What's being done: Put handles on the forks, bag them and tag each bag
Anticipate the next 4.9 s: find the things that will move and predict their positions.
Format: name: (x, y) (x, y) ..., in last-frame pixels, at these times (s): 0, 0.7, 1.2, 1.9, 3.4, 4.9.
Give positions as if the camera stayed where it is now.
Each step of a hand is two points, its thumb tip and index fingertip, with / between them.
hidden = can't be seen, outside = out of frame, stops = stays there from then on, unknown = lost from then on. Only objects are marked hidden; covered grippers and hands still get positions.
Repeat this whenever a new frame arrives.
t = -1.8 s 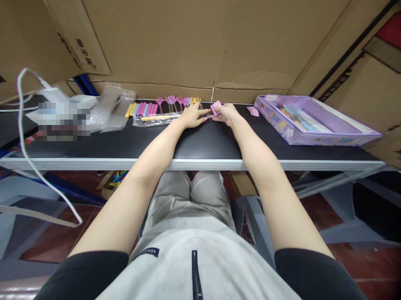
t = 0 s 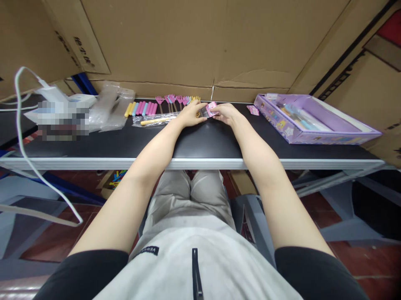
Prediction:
pink paper tag: (212, 107) (211, 110) (208, 110) (208, 110) (207, 113) (152, 54)
clear bag containing a yellow fork: (169, 119) (169, 120) (168, 120) (168, 120) (169, 120) (173, 91)
left hand: (208, 121)/(209, 106) (204, 120)/(207, 104) (205, 120)/(208, 104) (204, 121)/(208, 103) (208, 120)/(203, 96) (179, 85)/(172, 89)
right hand: (210, 112)/(211, 107) (213, 107)/(213, 105) (210, 107)/(212, 106) (208, 106)/(211, 104) (203, 110)/(202, 110) (195, 108)/(198, 105)

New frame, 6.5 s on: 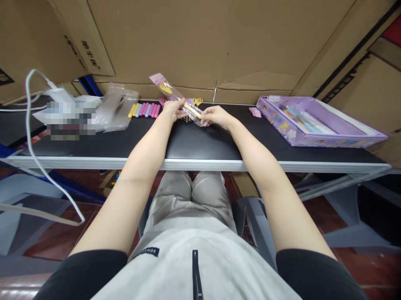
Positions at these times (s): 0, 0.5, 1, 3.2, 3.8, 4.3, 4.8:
left hand: (185, 98)/(183, 98) (191, 104)/(191, 103) (193, 104)/(194, 102) (198, 110)/(197, 114) (197, 110)/(198, 115) (195, 109)/(197, 113) (189, 110)/(192, 110)
right hand: (195, 117)/(200, 118) (193, 116)/(193, 106) (196, 115)/(192, 107) unknown

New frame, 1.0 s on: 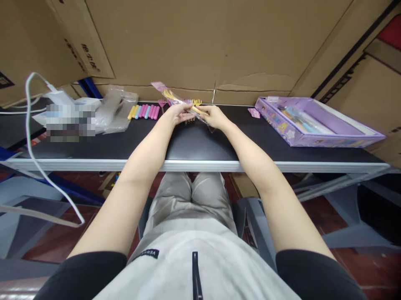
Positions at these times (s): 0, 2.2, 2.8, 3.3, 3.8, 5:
left hand: (192, 105)/(193, 103) (197, 111)/(196, 115) (196, 112)/(198, 116) (194, 111)/(196, 115) (188, 111)/(191, 111) (196, 122)/(196, 117)

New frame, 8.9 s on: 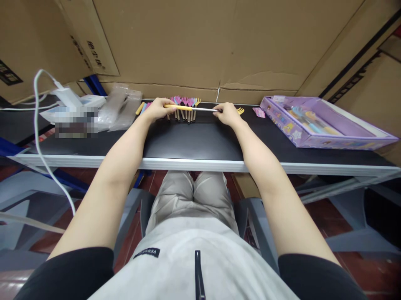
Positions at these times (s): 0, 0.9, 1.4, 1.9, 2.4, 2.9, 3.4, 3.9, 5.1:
yellow fork handle: (180, 107) (175, 104) (177, 104) (178, 104) (183, 105) (187, 106) (183, 102) (182, 101) (199, 121)
left hand: (176, 110)/(177, 109) (172, 108)/(174, 106) (173, 109)/(175, 106) (174, 108)/(175, 105) (179, 109)/(179, 106) (182, 109)/(183, 108) (181, 103)/(179, 102) (172, 97)/(171, 99) (201, 124)/(199, 124)
right hand: (213, 113)/(210, 111) (210, 112)/(207, 112) (211, 111)/(208, 111) (210, 110)/(207, 111) (206, 110)/(204, 111) (207, 111)/(202, 112) (200, 112)/(198, 111) (204, 112)/(206, 115) (212, 106)/(208, 104)

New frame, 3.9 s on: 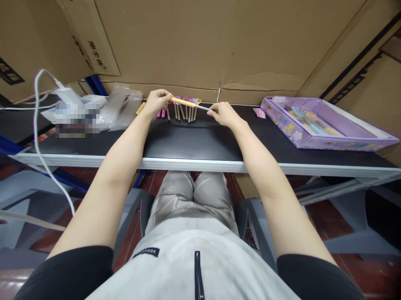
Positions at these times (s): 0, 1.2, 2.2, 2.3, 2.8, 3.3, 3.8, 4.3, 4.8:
yellow fork head with metal shaft: (216, 112) (220, 104) (207, 109) (207, 109) (207, 109) (207, 109) (207, 109) (207, 109) (214, 109)
yellow fork handle: (182, 102) (199, 121) (207, 125) (207, 125) (207, 125) (207, 125) (207, 125) (207, 124) (202, 119)
left hand: (173, 97)/(171, 99) (202, 124)/(200, 125) (189, 99)/(190, 94) (181, 100)/(179, 91) (178, 111)/(176, 108) (178, 111)/(176, 110) (189, 98)/(191, 94) (209, 122)/(204, 124) (202, 121)/(200, 122)
right hand: (204, 112)/(206, 115) (213, 107)/(209, 104) (225, 110)/(222, 105) (225, 111)/(223, 106) (223, 117)/(225, 112) (223, 118)/(223, 113) (225, 102)/(227, 105) (219, 107)/(216, 111) (218, 109)/(215, 112)

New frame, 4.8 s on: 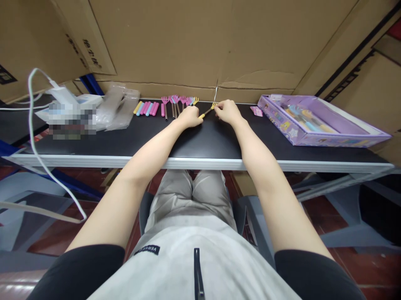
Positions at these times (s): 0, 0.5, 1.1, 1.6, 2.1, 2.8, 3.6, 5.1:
yellow fork head with metal shaft: (212, 107) (217, 111) (218, 108) (221, 106) (220, 106) (192, 98) (211, 99) (228, 92)
yellow fork handle: (200, 118) (197, 111) (193, 107) (187, 107) (184, 107) (153, 95) (176, 105) (157, 103)
left hand: (200, 120)/(198, 121) (193, 111)/(195, 111) (195, 108)/(196, 108) (195, 108)/(196, 109) (195, 110)/(198, 110) (169, 98)/(173, 97) (185, 106)/(187, 105) (170, 103)/(170, 106)
right hand: (216, 107)/(212, 110) (213, 114)/(210, 109) (213, 111)/(212, 109) (209, 110)/(208, 109) (206, 111)/(205, 108) (203, 110)/(204, 103) (204, 94)/(208, 103) (231, 87)/(232, 92)

